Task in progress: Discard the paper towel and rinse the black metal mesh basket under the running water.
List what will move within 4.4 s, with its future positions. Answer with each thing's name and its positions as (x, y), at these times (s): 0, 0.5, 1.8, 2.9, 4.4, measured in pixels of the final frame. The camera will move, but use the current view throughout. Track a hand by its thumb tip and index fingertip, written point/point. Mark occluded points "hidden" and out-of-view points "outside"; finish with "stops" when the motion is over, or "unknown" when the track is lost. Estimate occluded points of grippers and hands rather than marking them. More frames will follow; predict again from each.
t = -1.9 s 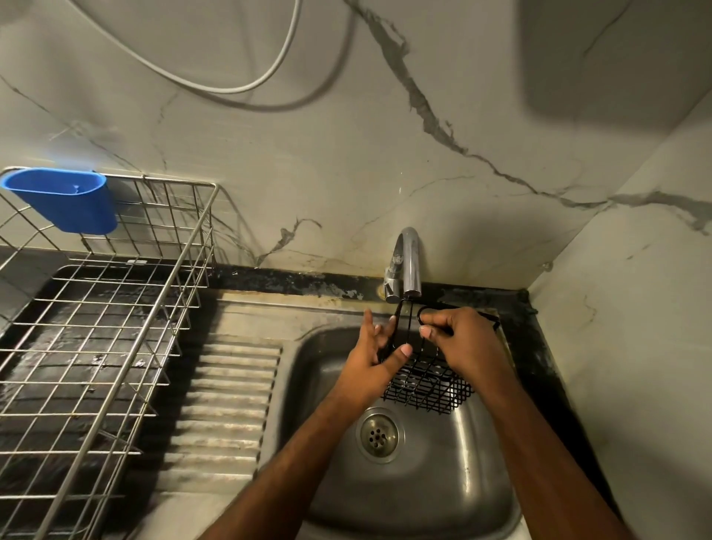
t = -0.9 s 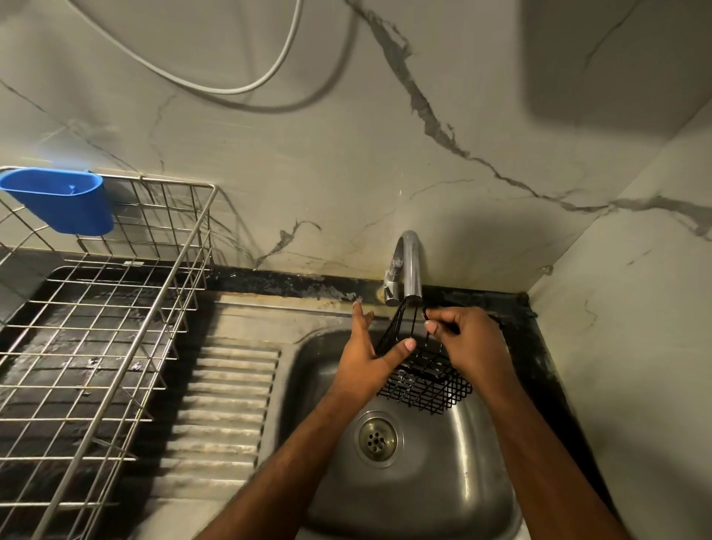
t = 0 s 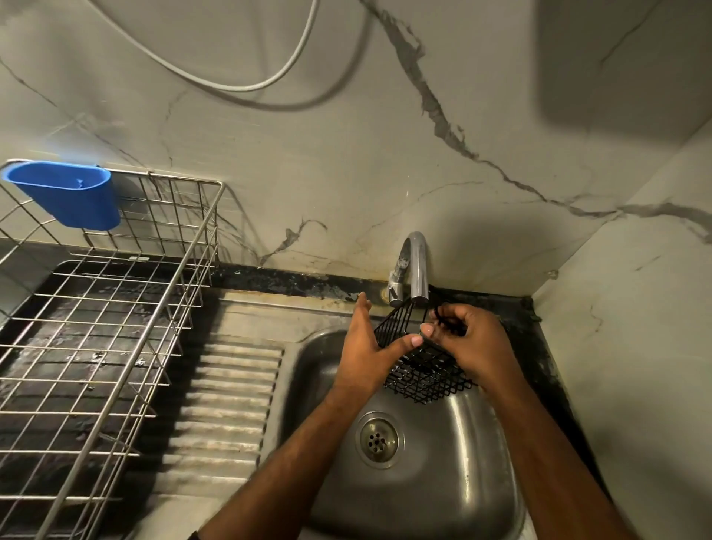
black wire mesh basket: (423, 354) (428, 358) (423, 370) (431, 360) (447, 368)
left hand: (423, 338)/(363, 293) (416, 328)/(382, 298) (352, 326)/(358, 340) (373, 326)/(356, 311) (391, 327)/(386, 302)
right hand: (422, 325)/(431, 309) (432, 324)/(439, 303) (490, 329)/(478, 344) (492, 328)/(493, 325) (515, 344)/(502, 359)

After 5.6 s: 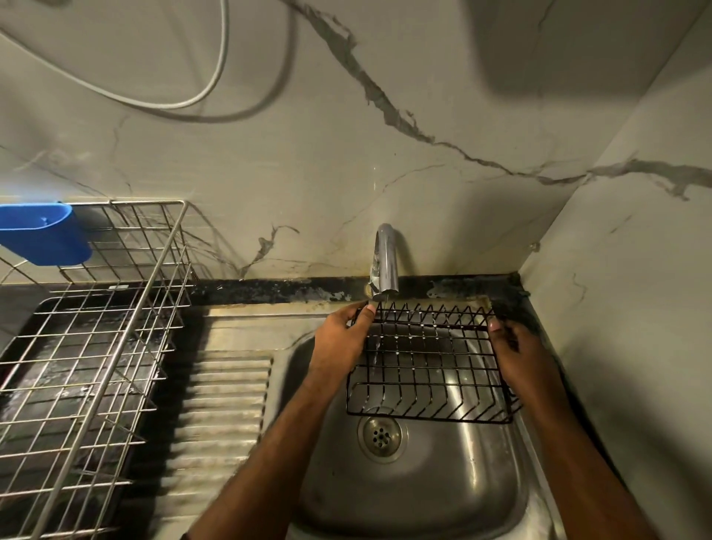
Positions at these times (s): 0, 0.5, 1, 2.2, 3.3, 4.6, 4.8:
black wire mesh basket: (429, 363) (437, 370) (441, 373) (443, 374) (432, 366) (430, 358) (425, 357)
left hand: (370, 304)/(366, 300) (369, 308)/(368, 321) (373, 313)/(380, 323) (370, 311)/(375, 324) (356, 303)/(358, 314) (356, 295)/(360, 301) (351, 295)/(355, 298)
right hand: (493, 320)/(497, 324) (506, 306)/(501, 324) (502, 331)/(491, 328) (529, 320)/(506, 326) (516, 313)/(495, 316) (503, 326)/(496, 319) (496, 330)/(490, 320)

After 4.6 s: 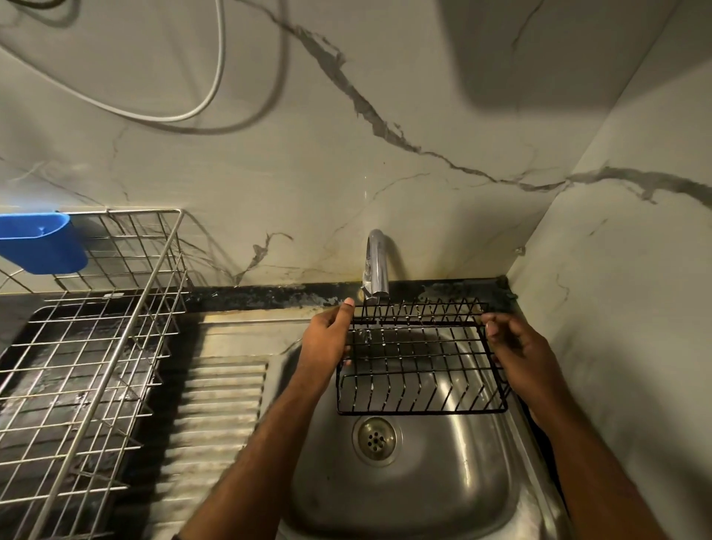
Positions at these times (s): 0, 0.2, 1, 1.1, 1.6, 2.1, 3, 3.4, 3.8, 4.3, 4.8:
black wire mesh basket: (421, 357) (415, 357) (410, 362) (408, 361) (400, 360) (397, 359) (390, 360) (381, 362) (386, 361) (383, 361) (375, 363)
left hand: (348, 298)/(353, 304) (344, 297)/(348, 302) (334, 306)/(346, 317) (333, 306)/(345, 317) (321, 306)/(333, 311) (317, 304)/(324, 303) (310, 307)/(313, 303) (301, 311)/(306, 309) (307, 310)/(309, 306) (304, 311)/(305, 305) (294, 311)/(305, 321)
right hand: (489, 325)/(483, 318) (483, 329)/(477, 320) (479, 337)/(474, 324) (478, 337)/(473, 324) (466, 337)/(464, 323) (465, 333)/(459, 319) (457, 333)/(452, 319) (447, 336)/(443, 322) (452, 334)/(448, 321) (448, 331)/(444, 318) (441, 338)/(436, 323)

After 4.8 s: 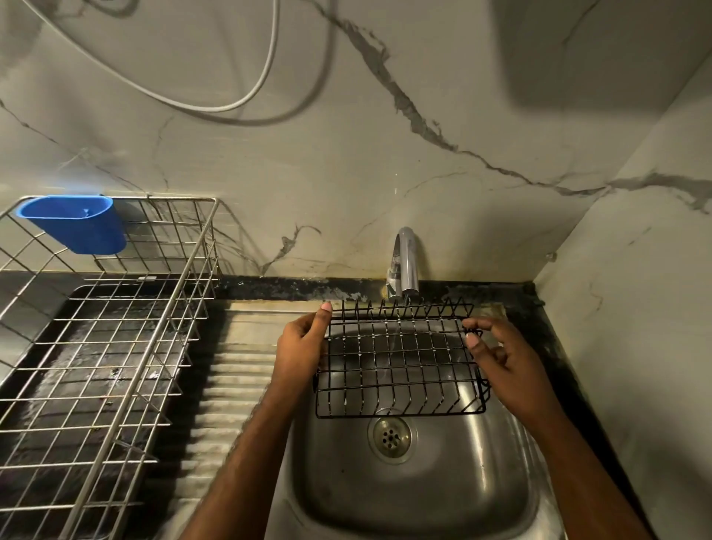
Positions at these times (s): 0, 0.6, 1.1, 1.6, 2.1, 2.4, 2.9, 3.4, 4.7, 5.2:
black wire mesh basket: (400, 360) (399, 359) (400, 359) (392, 361) (386, 361) (387, 361) (382, 360) (375, 361) (357, 363) (345, 368)
left hand: (323, 303)/(332, 314) (322, 304)/(329, 323) (323, 302)/(331, 319) (313, 306)/(326, 321) (307, 310)/(320, 332) (311, 307)/(323, 327) (302, 307)/(315, 324) (295, 309)/(305, 324) (277, 311)/(289, 326) (263, 322)/(273, 337)
right hand: (470, 339)/(465, 324) (468, 337)/(464, 321) (469, 336)/(463, 320) (460, 338)/(454, 322) (449, 339)/(442, 323) (453, 339)/(447, 324) (448, 338)/(442, 322) (440, 337)/(433, 323) (423, 338)/(416, 322) (409, 345)/(402, 326)

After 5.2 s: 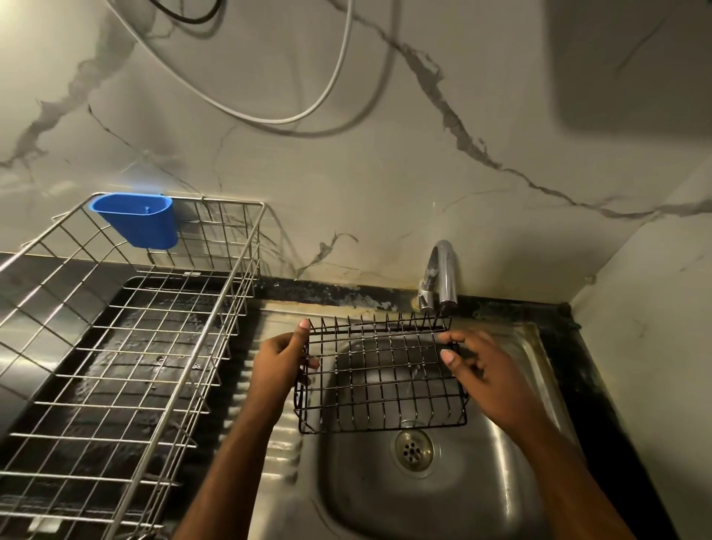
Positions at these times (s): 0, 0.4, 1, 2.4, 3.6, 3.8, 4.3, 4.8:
black wire mesh basket: (380, 373) (385, 372) (424, 368) (452, 373) (483, 364) (493, 366) (497, 364) (511, 366)
left hand: (304, 322)/(310, 338) (309, 321)/(317, 336) (364, 395)/(356, 346) (397, 348)/(400, 356) (426, 346)/(433, 337) (441, 339)/(445, 334) (450, 342)/(448, 317) (461, 344)/(461, 319)
right hand: (446, 355)/(439, 337) (450, 351)/(445, 334) (495, 334)/(493, 337) (498, 354)/(494, 341) (466, 349)/(478, 326) (475, 350)/(491, 327) (483, 351)/(501, 324) (488, 351)/(510, 324)

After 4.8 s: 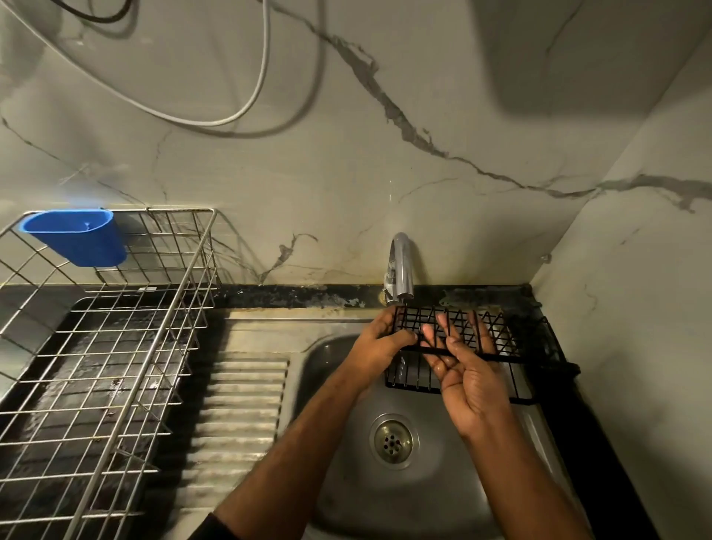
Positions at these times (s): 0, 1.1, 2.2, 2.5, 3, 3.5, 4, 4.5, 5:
black wire mesh basket: (469, 352) (445, 345) (463, 346) (466, 343) (468, 341) (474, 339) (476, 337) (464, 340) (470, 344)
left hand: (420, 335)/(420, 310) (394, 331)/(392, 309) (401, 332)/(399, 310) (406, 329)/(403, 307) (405, 330)/(403, 308) (407, 332)/(409, 307) (409, 329)/(410, 303) (405, 328)/(402, 302) (407, 340)/(399, 307)
right hand: (447, 339)/(467, 311) (422, 335)/(440, 306) (434, 333)/(452, 303) (435, 331)/(455, 300) (436, 331)/(457, 299) (439, 330)/(460, 298) (441, 329)/(462, 295) (435, 330)/(453, 298) (439, 343)/(459, 306)

